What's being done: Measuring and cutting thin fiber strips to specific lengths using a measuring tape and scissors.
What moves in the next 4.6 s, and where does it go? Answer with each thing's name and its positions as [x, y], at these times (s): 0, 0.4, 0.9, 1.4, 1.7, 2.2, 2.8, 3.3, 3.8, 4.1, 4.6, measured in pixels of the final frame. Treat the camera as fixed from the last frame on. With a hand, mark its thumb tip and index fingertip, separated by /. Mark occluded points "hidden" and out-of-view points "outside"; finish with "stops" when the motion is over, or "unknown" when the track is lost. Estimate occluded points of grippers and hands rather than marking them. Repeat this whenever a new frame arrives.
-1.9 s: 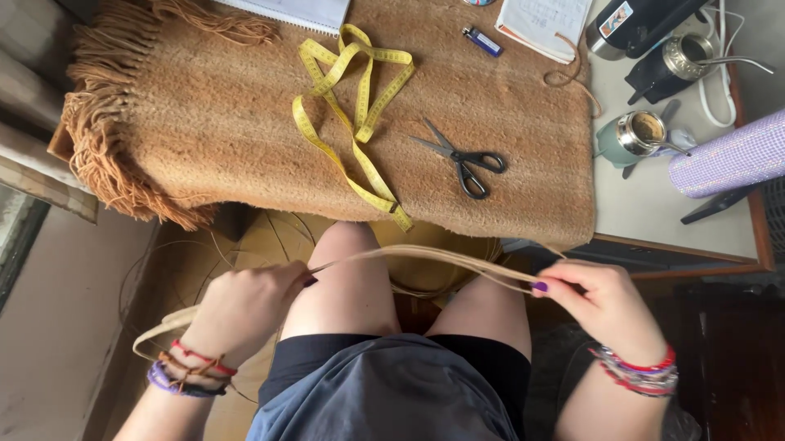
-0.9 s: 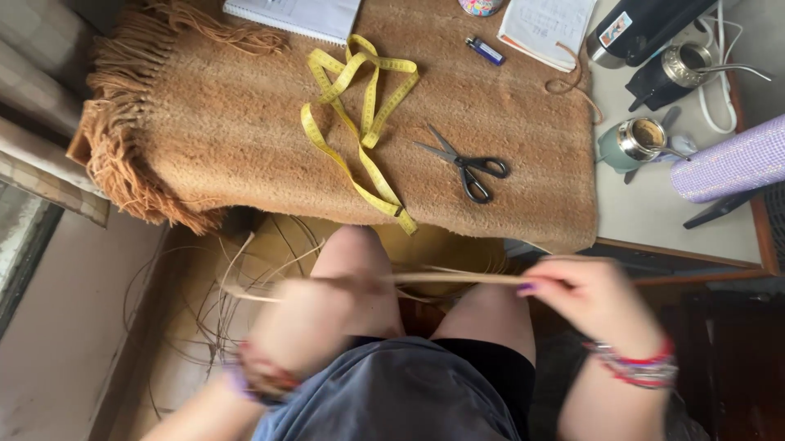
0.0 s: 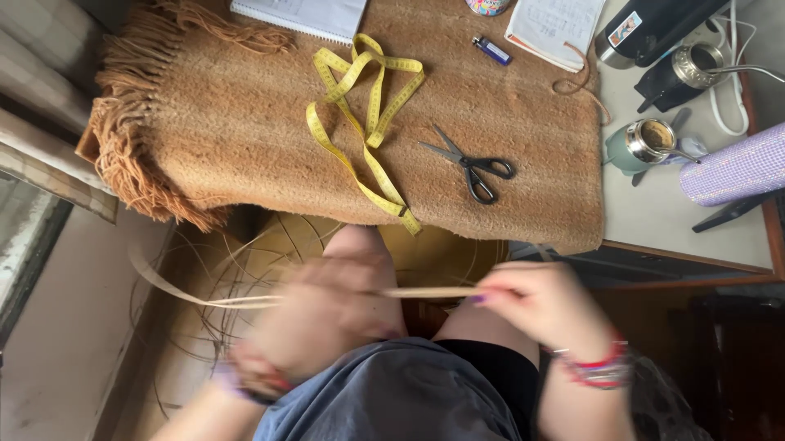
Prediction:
black-handled scissors: [469, 164] [469, 164] [469, 164] [469, 164] [469, 164] [469, 164] [469, 164] [469, 164] [469, 164] [469, 166] [487, 259]
bundle of thin fiber strips: [411, 293] [419, 274] [430, 285] [442, 299] [421, 272] [442, 294] [429, 310] [403, 283] [418, 267] [405, 248] [384, 258]
left hand: [366, 320]/[374, 266] [296, 289]/[300, 283] [371, 283]/[366, 286] [435, 310]/[423, 293] [321, 282]/[319, 276] [430, 297]/[416, 293] [430, 326]/[427, 272] [349, 302]/[343, 285] [415, 278]/[403, 279] [397, 261]/[390, 266] [375, 273]/[370, 282]
right hand: [482, 293]/[481, 297] [550, 288]/[543, 289] [498, 294]/[495, 296] [461, 293]/[462, 297] [537, 283]/[534, 294] [460, 288]/[461, 293] [430, 307]/[433, 312] [482, 287]/[478, 296] [472, 214]/[466, 204] [486, 194]/[486, 162] [480, 279]/[473, 263]

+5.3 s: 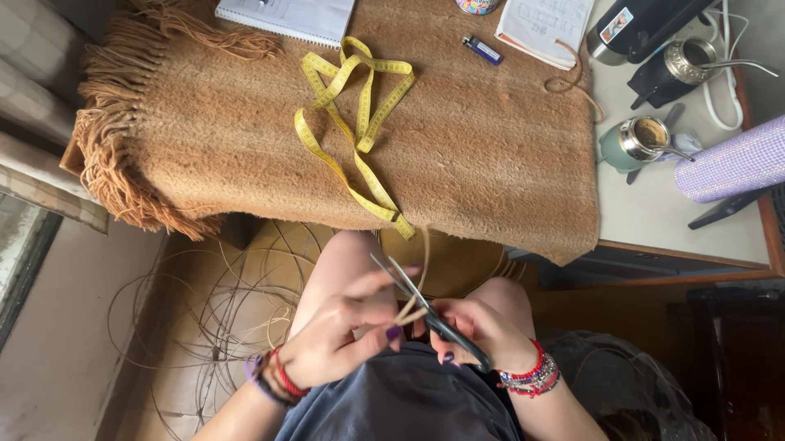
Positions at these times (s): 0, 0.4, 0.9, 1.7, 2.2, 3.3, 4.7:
black-handled scissors: [433, 318] [463, 243] [487, 174] stops
bundle of thin fiber strips: [405, 316] [409, 300] [423, 296] [417, 260] [399, 278] [398, 277] [416, 291]
left hand: [392, 325]/[397, 342] [397, 313]/[406, 335] [415, 307]/[430, 326] [417, 272]/[437, 270] [346, 238]/[362, 243] [324, 295]/[316, 275] [304, 310]/[313, 290]
right hand: [439, 353]/[420, 331] [465, 281]/[456, 257] [464, 234]/[445, 215] [426, 303]/[414, 301] [447, 308]/[440, 330] [527, 294]/[527, 310] [521, 307]/[514, 318]

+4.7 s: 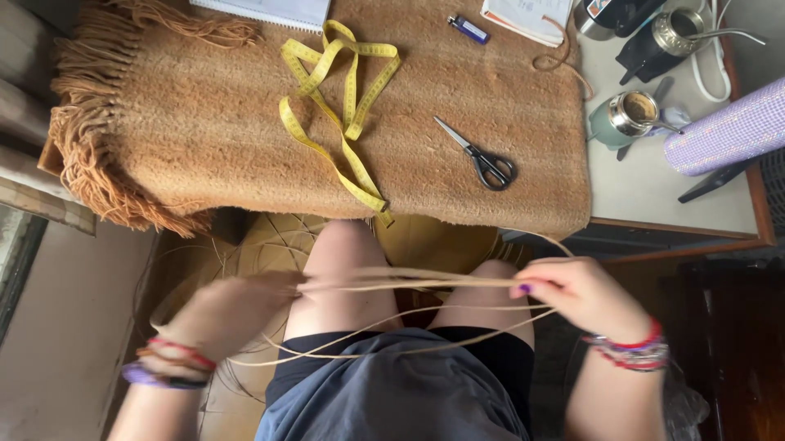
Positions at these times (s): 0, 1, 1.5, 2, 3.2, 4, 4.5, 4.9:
bundle of thin fiber strips: [411, 279] [420, 278] [428, 295] [402, 286] [402, 260] [402, 284] [395, 259] [412, 277]
left hand: [300, 303]/[308, 284] [369, 302]/[358, 297] [427, 317]/[429, 271] [334, 309]/[343, 277] [279, 284]/[273, 282] [371, 308]/[373, 276] [291, 287]/[292, 280] [362, 295]/[375, 281]
right hand: [516, 289]/[509, 300] [501, 282]/[493, 291] [441, 293]/[438, 296] [493, 283]/[486, 290] [537, 271]/[526, 278] [469, 279]/[466, 286] [501, 270]/[493, 278] [461, 277]/[455, 281]

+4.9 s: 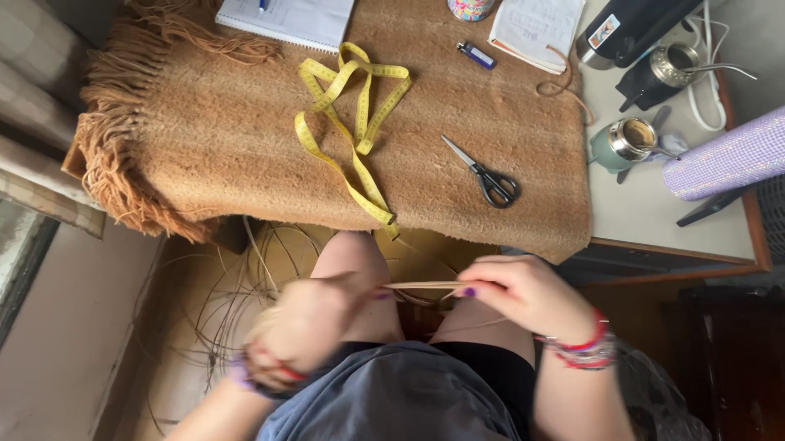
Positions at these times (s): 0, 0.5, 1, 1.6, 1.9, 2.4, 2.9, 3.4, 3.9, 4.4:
black-handled scissors: [483, 174] [483, 174] [483, 174] [483, 174] [483, 174] [487, 182] [458, 319] [455, 313] [450, 298] [446, 286]
bundle of thin fiber strips: [417, 285] [427, 304] [383, 294] [421, 296] [423, 268] [415, 258] [411, 282] [425, 319] [425, 303] [425, 288]
left hand: [367, 301]/[380, 288] [430, 322]/[429, 275] [329, 314]/[334, 282] [407, 308]/[407, 292] [416, 276]/[417, 273] [404, 264]/[402, 273] [399, 280]/[403, 298] [418, 318]/[414, 338] [415, 297]/[408, 319] [419, 279]/[422, 296]
right hand: [465, 288]/[458, 291] [433, 304]/[430, 307] [458, 294]/[456, 297] [451, 291]/[449, 295] [463, 243]/[453, 237] [503, 206]/[504, 184] [461, 324]/[440, 334] [454, 346]/[431, 333] [453, 333]/[422, 318] [443, 318]/[442, 323]

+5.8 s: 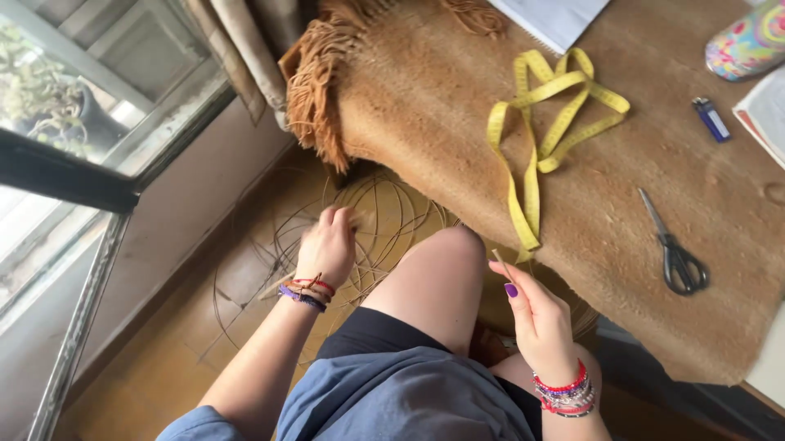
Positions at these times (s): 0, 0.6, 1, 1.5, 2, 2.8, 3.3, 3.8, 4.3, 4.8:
yellow measuring tape: [540, 129] [540, 129] [537, 124] [548, 138] [546, 157] [589, 178] [571, 217] [566, 226] [554, 268] [535, 265]
bundle of thin fiber strips: [307, 251] [331, 241] stops
single thin fiber strip: [503, 266] [539, 271] [560, 254] [574, 262] [578, 272] [596, 281] [528, 329] [510, 339] [470, 290] [516, 376]
left hand: [354, 226]/[352, 218] [538, 246]/[529, 252] [497, 155]/[497, 133] [535, 203]/[543, 189] [494, 171]/[511, 171] [560, 306]/[548, 306] [523, 313]/[541, 291] [504, 325]/[501, 330] [371, 200]/[377, 200] [523, 391]/[510, 360]
right hand: [514, 289]/[503, 268] [548, 285]/[539, 282] [575, 275]/[567, 267] [585, 286]/[579, 281] [590, 296]/[583, 290] [609, 311]/[597, 308] [537, 340]/[532, 344] [519, 355]/[515, 359] [572, 392]/[556, 384] [528, 383]/[519, 384]

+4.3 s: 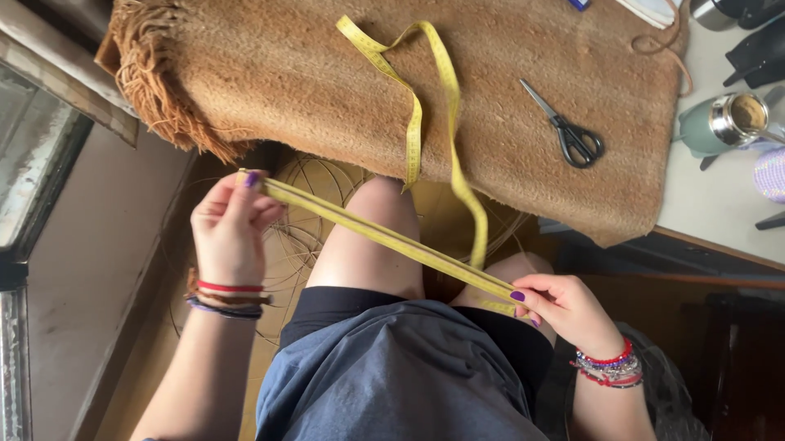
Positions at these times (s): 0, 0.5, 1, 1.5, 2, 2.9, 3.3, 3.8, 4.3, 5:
yellow measuring tape: [459, 184] [438, 187] [494, 244] [473, 313] [439, 296] [450, 300] [437, 298] [430, 301] [325, 290] [332, 292]
single thin fiber strip: [392, 234] [455, 298] [437, 286] [469, 305] [436, 290] [450, 292] [437, 291] [432, 293] [456, 288] [454, 258]
left hand: [255, 178]/[264, 177] [462, 309]/[446, 286] [327, 272]/[320, 280] [465, 314]/[440, 316] [365, 287]/[362, 279] [376, 284]/[355, 302] [345, 279]/[347, 285] [346, 293]/[332, 312] [436, 293]/[435, 285] [457, 245]/[468, 253]
right hand: [519, 293]/[504, 291] [469, 300]/[461, 304] [555, 315]/[544, 318] [483, 307]/[475, 311] [522, 305]/[510, 306] [517, 305]/[509, 300] [517, 303]/[509, 304] [512, 298]/[505, 293] [477, 288]/[471, 287] [465, 256]/[449, 254]

